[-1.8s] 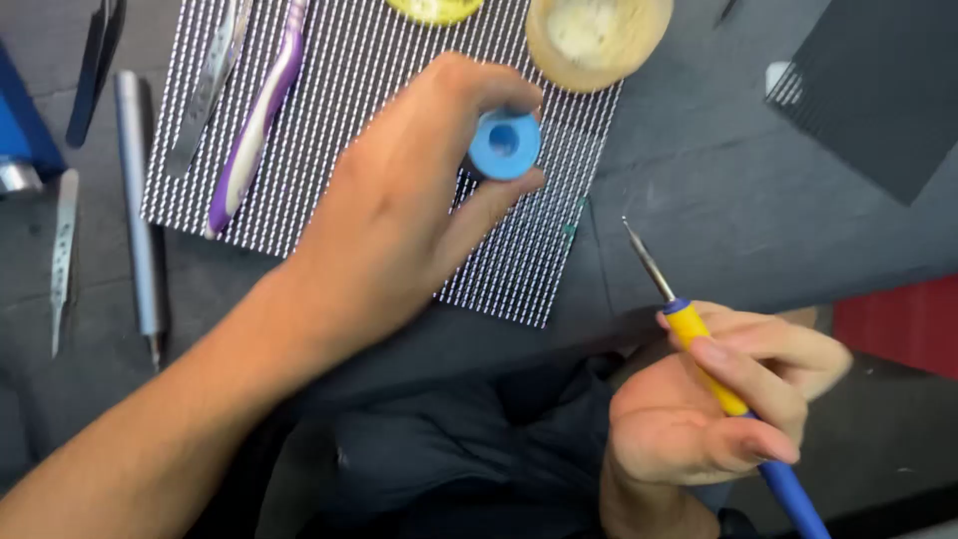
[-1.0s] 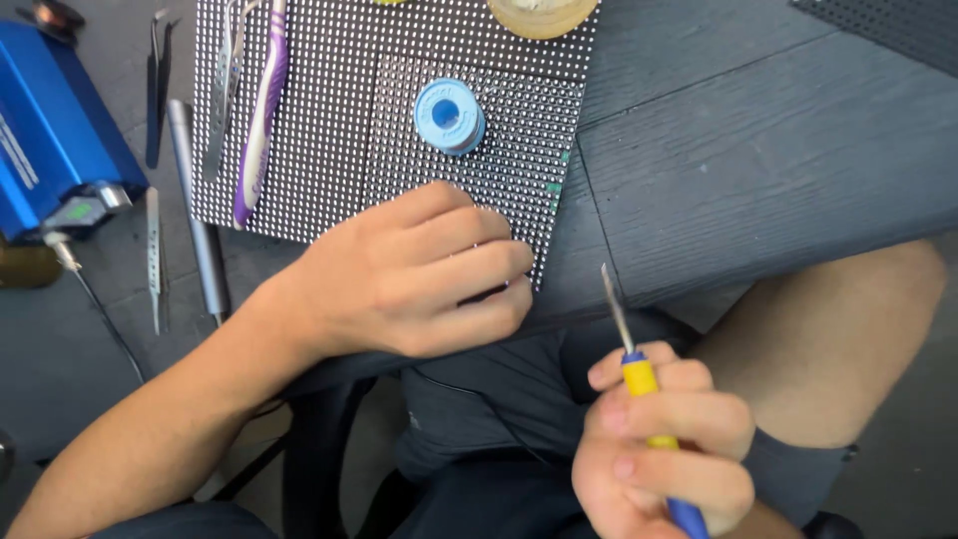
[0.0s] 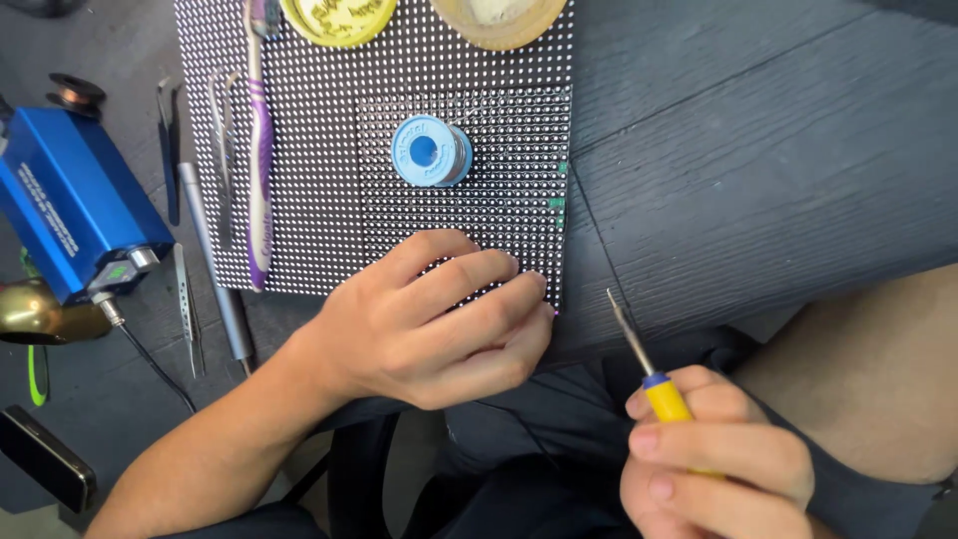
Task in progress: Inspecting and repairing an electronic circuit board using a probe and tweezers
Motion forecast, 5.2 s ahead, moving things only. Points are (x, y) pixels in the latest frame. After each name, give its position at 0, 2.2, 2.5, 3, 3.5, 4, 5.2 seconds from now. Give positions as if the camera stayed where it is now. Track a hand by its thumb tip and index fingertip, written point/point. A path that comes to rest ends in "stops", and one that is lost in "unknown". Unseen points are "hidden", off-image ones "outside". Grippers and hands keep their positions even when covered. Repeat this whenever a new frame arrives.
blue and yellow soldering iron: (681, 427) (786, 427) (712, 395) (666, 383) (664, 381) (659, 383) (664, 375)
right hand: (689, 524)/(666, 492) outside/(785, 472) outside/(721, 454) (652, 401)/(663, 437) (646, 408)/(641, 416) (639, 409)/(627, 404) (640, 400)/(633, 392)

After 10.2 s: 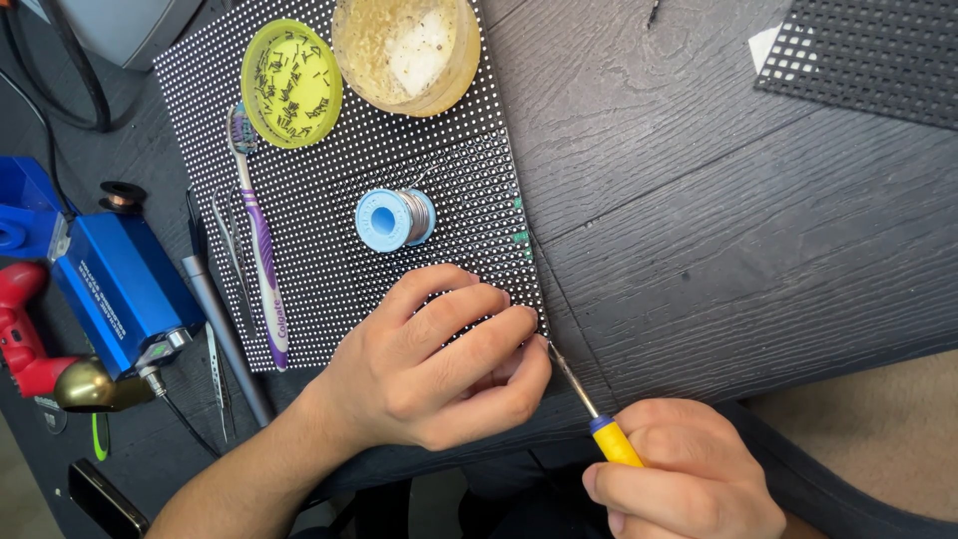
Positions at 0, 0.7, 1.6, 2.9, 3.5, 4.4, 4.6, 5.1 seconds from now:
blue and yellow soldering iron: (624, 455) (626, 453) (627, 453) (624, 454) (624, 450) (652, 453) (669, 449) (657, 531)
left hand: (526, 339)/(533, 356) (524, 339)/(532, 355) (523, 339)/(532, 354) (522, 340)/(530, 356) (521, 341)/(529, 357) (515, 347)/(522, 358) (511, 353)/(515, 357) (449, 417)/(457, 424)
right hand: (594, 475)/(589, 484) (599, 484)/(594, 488) (606, 487)/(608, 505) (602, 487)/(609, 508) (612, 489)/(616, 519) (642, 488)/(666, 529) (687, 515)/(695, 526) outside

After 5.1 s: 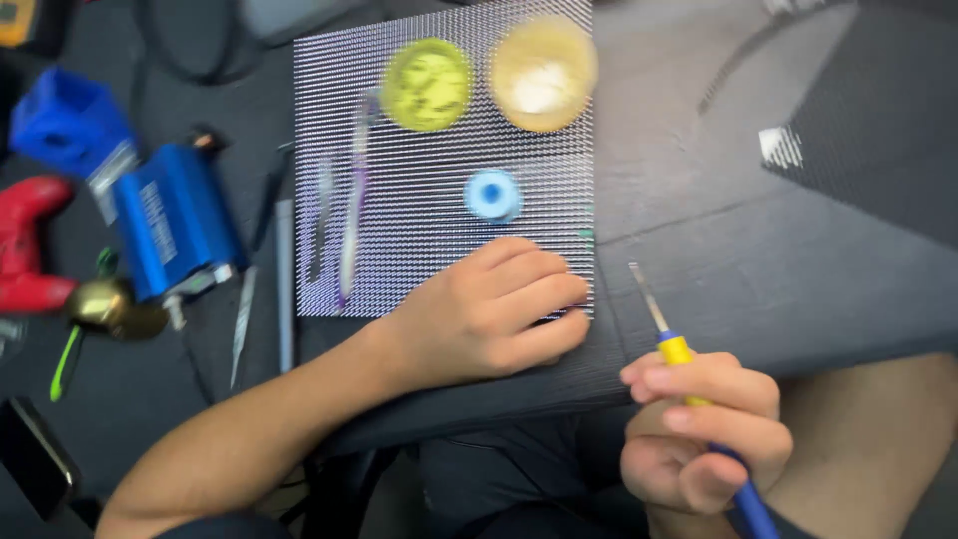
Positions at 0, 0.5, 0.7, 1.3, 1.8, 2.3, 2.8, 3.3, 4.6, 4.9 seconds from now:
blue and yellow soldering iron: (695, 394) (592, 495) (520, 537) outside outside outside outside (503, 538) (709, 381) (693, 385)
light blue spool of solder wire: (493, 196) (493, 196) (493, 196) (493, 196) (493, 196) (493, 196) (493, 196) (493, 196) (521, 282) (507, 297)
left hand: (572, 307)/(564, 322) (351, 365)/(331, 387) (136, 359)/(97, 330) outside/(10, 403) outside/(13, 415) outside/(14, 420) outside/(6, 404) outside (536, 290)/(535, 259) (520, 287)/(509, 274)
right hand: (741, 479)/(689, 419) (575, 528)/(600, 499) outside outside outside outside outside outside/(528, 528) (737, 396)/(735, 372) (727, 405)/(723, 376)

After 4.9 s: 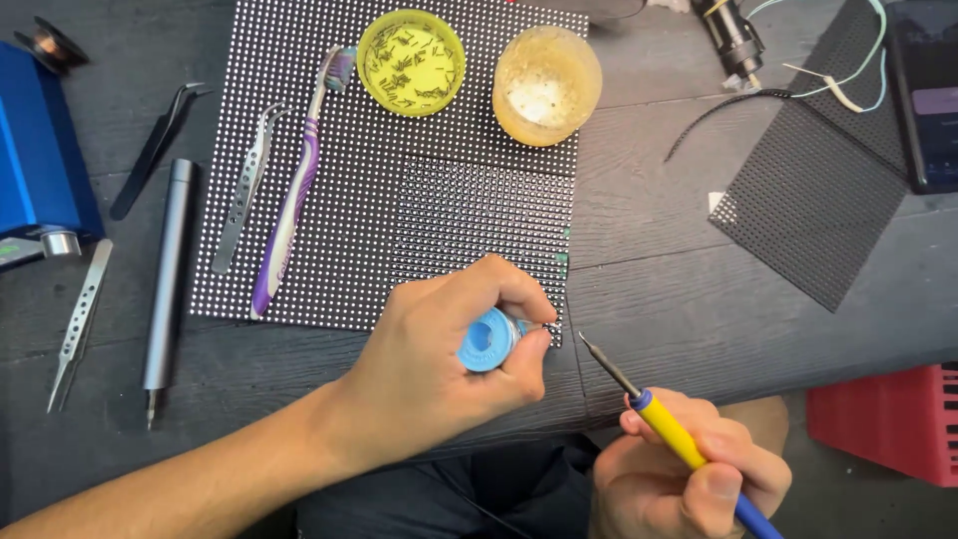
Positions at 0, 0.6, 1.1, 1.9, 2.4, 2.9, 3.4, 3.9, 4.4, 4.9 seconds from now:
blue and yellow soldering iron: (687, 449) (667, 445) (660, 444) stops
left hand: (539, 338)/(538, 324) (532, 336)/(524, 324) (530, 342)/(522, 331) stops
right hand: (729, 475)/(713, 440) (718, 469)/(687, 439) (709, 467)/(684, 439) (697, 468)/(686, 446) stops

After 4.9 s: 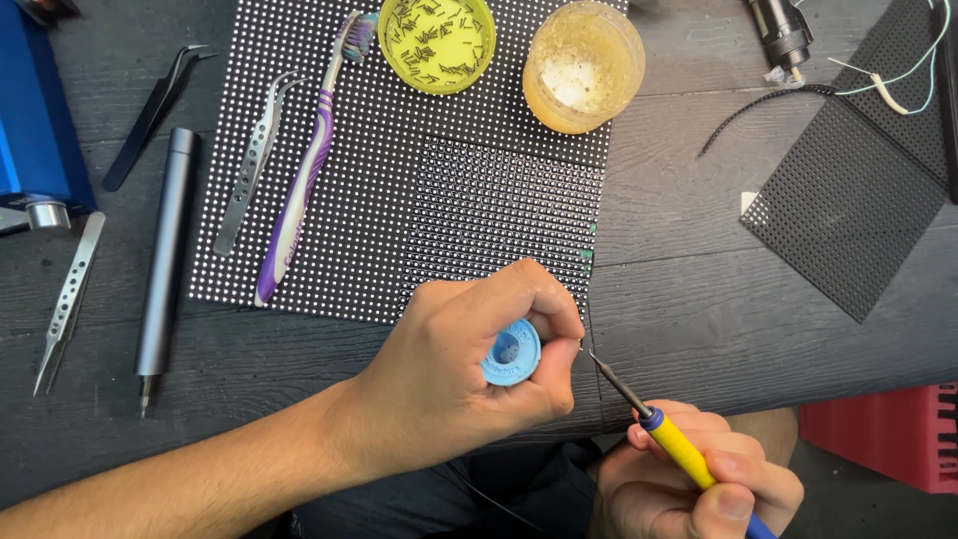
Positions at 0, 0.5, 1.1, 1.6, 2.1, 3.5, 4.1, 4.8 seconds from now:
blue and yellow soldering iron: (695, 463) (744, 463) (750, 455) (770, 473) (762, 457) (755, 479) (820, 461) (797, 435)
light blue spool of solder wire: (510, 352) (437, 137) (395, 119) (403, 130) stops
black curved tweezers: (147, 118) (147, 118) (147, 118) hidden hidden (169, 78) (677, 423) (661, 512)
left hand: (567, 350)/(568, 340) (472, 182)/(461, 112) (438, 175)/(423, 94) (302, 178)/(232, 156) (268, 176)/(248, 160) (138, 83)/(118, 85) (650, 444)/(714, 425) outside
right hand: (739, 490)/(725, 463) (776, 510)/(759, 466) (740, 488)/(748, 446) (769, 530)/(754, 452) (759, 486)/(736, 444) (765, 518)/(725, 455) (805, 508)/(762, 449) (774, 479)/(726, 418)

